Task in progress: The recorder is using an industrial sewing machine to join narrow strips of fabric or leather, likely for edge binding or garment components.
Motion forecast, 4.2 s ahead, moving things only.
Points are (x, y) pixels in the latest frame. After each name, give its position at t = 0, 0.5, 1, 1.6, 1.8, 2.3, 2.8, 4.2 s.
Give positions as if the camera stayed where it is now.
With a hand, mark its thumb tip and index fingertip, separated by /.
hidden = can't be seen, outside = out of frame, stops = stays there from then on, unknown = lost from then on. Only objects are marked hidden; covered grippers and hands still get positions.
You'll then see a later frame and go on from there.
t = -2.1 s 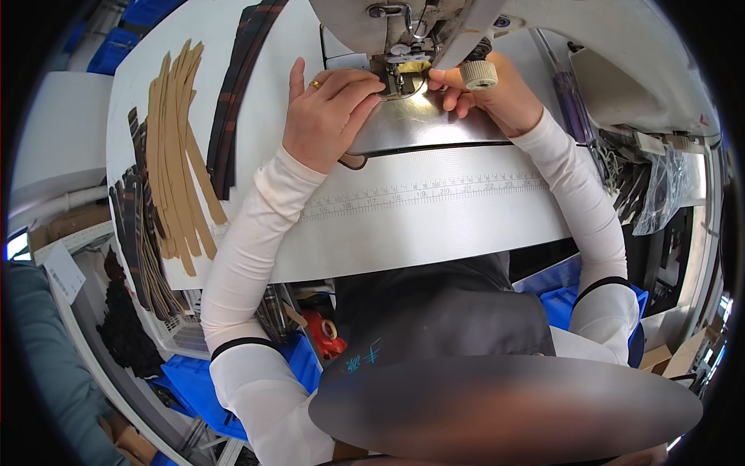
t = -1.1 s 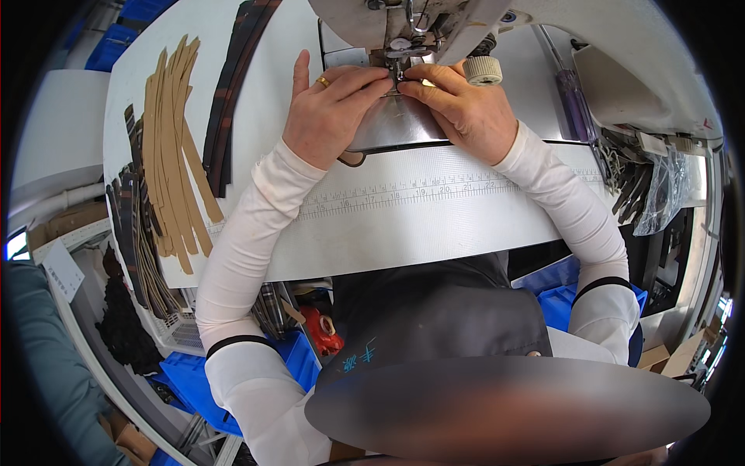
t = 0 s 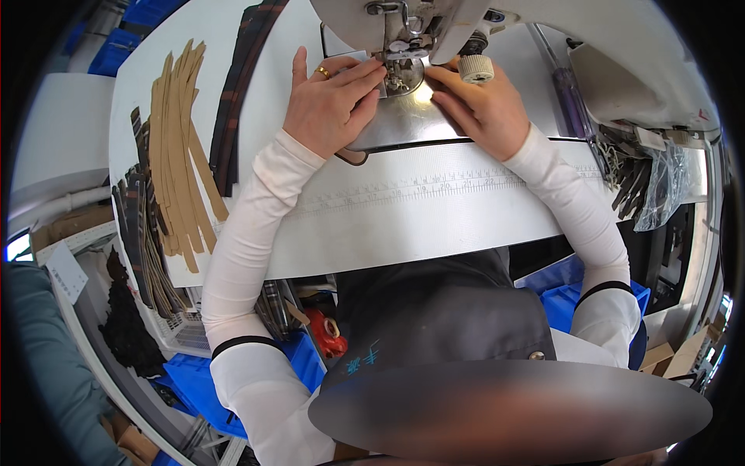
zipper with plaid fabric strip: hidden hidden (232, 118) (300, 142) (332, 134) (452, 164) (459, 175) (465, 147)
left hand: (373, 93)/(381, 75) outside (218, 120)/(221, 103) (189, 154)/(193, 148) (223, 165)/(228, 158) (447, 264)/(451, 261) (455, 270)/(460, 260) (163, 125)/(163, 123)
right hand: (436, 99)/(428, 76) (476, 95)/(468, 79) (438, 139)/(426, 115) (427, 154)/(423, 155) (461, 111)/(454, 106) (466, 47)/(454, 42) (464, 166)/(465, 115) (498, 102)/(495, 78)

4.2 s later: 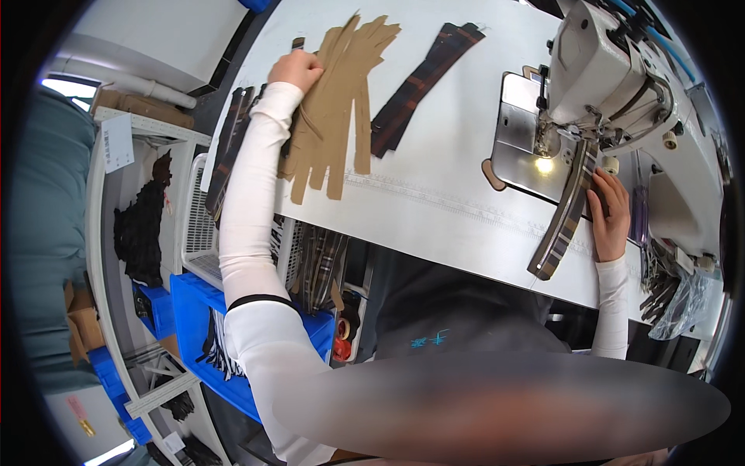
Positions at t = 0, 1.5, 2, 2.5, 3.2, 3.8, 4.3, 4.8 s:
zipper with plaid fabric strip: (570, 204) (570, 204) (570, 204) (570, 204) (553, 235) (554, 245) (564, 238) (555, 240)
tan fabric strip: hidden hidden hidden (497, 261) (502, 233) (516, 219) stops
left hand: (318, 69)/(316, 68) (496, 260)/(485, 249) (512, 285)/(520, 277) (464, 340)/(484, 320) (504, 220)/(520, 183) (525, 189)/(535, 156) (522, 175)/(533, 148) (519, 176)/(529, 148)
right hand: (594, 194)/(598, 175) (526, 203)/(518, 188) (576, 233)/(575, 212) (522, 220)/(509, 192) (584, 214)/(574, 187) (582, 225)/(572, 201) (588, 218)/(585, 192) (586, 205)/(587, 182)

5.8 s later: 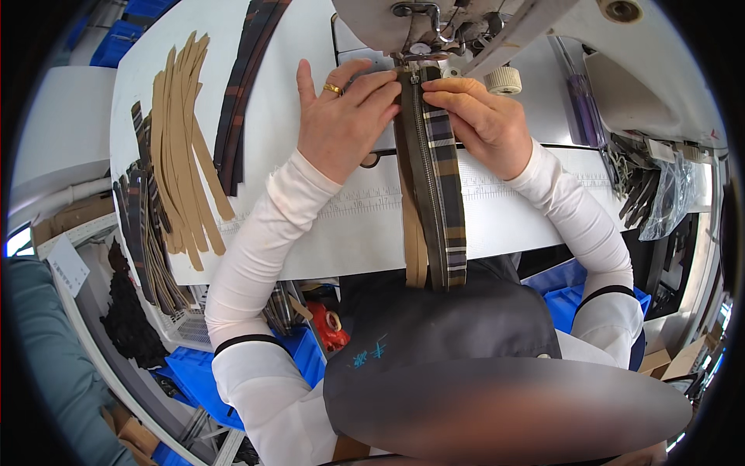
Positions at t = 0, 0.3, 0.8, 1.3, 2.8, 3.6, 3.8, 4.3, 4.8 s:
dark plaid fabric strip: hidden hidden hidden hidden (253, 57) (357, 255) (356, 258) (361, 266) (317, 308)
left hand: (390, 109)/(393, 91) (392, 109)/(398, 87) (391, 109)/(401, 85) (388, 110)/(400, 85) (254, 12)/(243, 15) (349, 253)/(365, 210) (347, 222)/(364, 193) (348, 219)/(369, 194) (344, 270)/(358, 252)
right hand: (446, 115)/(432, 95) (444, 112)/(430, 93) (446, 114)/(430, 95) (442, 117)/(429, 97) (422, 136)/(413, 102) (424, 133)/(413, 101) (424, 133)/(414, 101) (420, 138)/(420, 99) (412, 155)/(416, 96)

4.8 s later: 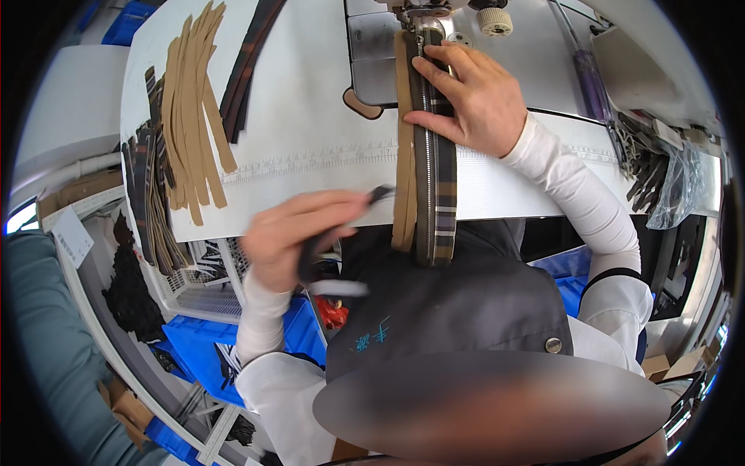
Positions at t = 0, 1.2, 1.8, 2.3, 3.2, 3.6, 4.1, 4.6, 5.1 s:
dark plaid fabric strip: (310, 259) (331, 250) (255, 273) (279, 227) (262, 240) (381, 166) (387, 150) (391, 141) (391, 142)
left hand: (340, 222)/(354, 202) (325, 217)/(341, 216) (248, 230)/(249, 206) (266, 172)/(283, 159) (265, 208)/(264, 189) (378, 91)/(402, 78) (388, 78)/(408, 62) (387, 70)/(405, 57) (390, 69)/(403, 57)
right hand: (414, 116)/(418, 58) (418, 102)/(419, 60) (420, 98)/(420, 57) (423, 97)/(416, 57) (422, 98)/(422, 59) (417, 105)/(418, 64) (421, 108)/(420, 65) (421, 113)/(417, 64) (421, 115)/(425, 68)

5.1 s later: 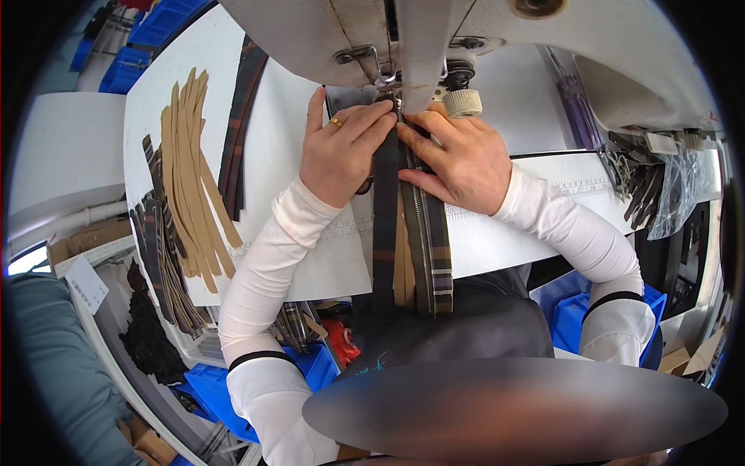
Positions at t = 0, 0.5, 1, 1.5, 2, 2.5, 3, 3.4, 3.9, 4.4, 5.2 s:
zipper with plaid fabric strip: (425, 207) (423, 210) (422, 208) (426, 200) (428, 201) (427, 200) (427, 199) (428, 198) (430, 197) (430, 197) (431, 187)
dark plaid fabric strip: (384, 207) (382, 208) (383, 208) (392, 204) (393, 204) (394, 204) (393, 203) (394, 204) (396, 203) (396, 201) (396, 190)
left hand: (375, 133)/(387, 118) (371, 130)/(384, 115) (383, 140)/(392, 120) (386, 148)/(395, 120) (388, 145)/(397, 116) (383, 145)/(395, 116) (391, 140)/(400, 110) (372, 138)/(400, 114) (379, 146)/(403, 119) (396, 154)/(400, 120) (393, 135)/(396, 103)
right hand: (410, 177)/(409, 129) (406, 175)/(400, 128) (408, 169)/(411, 129) (414, 153)/(418, 110) (414, 149)/(420, 107) (413, 150)/(419, 106) (414, 147)/(420, 103) (414, 148)/(416, 98) (418, 149)/(415, 104) (418, 144)/(412, 105) (418, 127)/(425, 105)

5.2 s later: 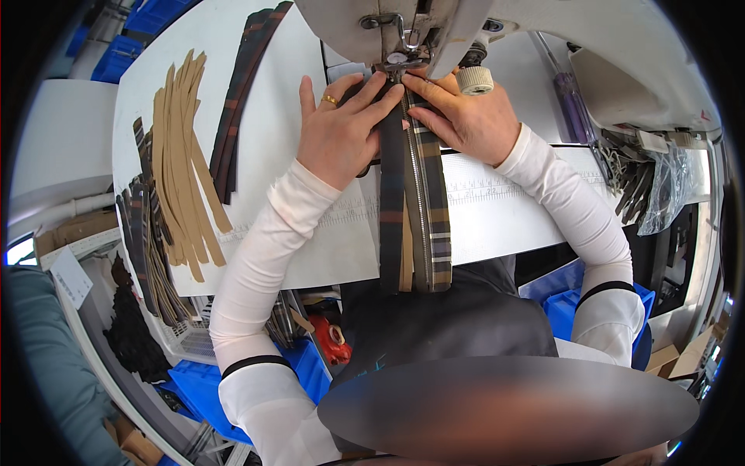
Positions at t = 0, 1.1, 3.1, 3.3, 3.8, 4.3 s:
tan fabric strip: (406, 212) (406, 212) hidden hidden (412, 293) (410, 278)
left hand: (391, 122)/(396, 90) (384, 122)/(400, 95) (389, 241)/(403, 217) (383, 239)/(401, 223) (393, 248)/(400, 237) (394, 244)/(396, 241)
right hand: (417, 114)/(425, 94) (421, 80)/(431, 79) (460, 257)/(433, 236) (452, 263)/(431, 250) (441, 269)/(418, 254) (438, 275)/(431, 267)

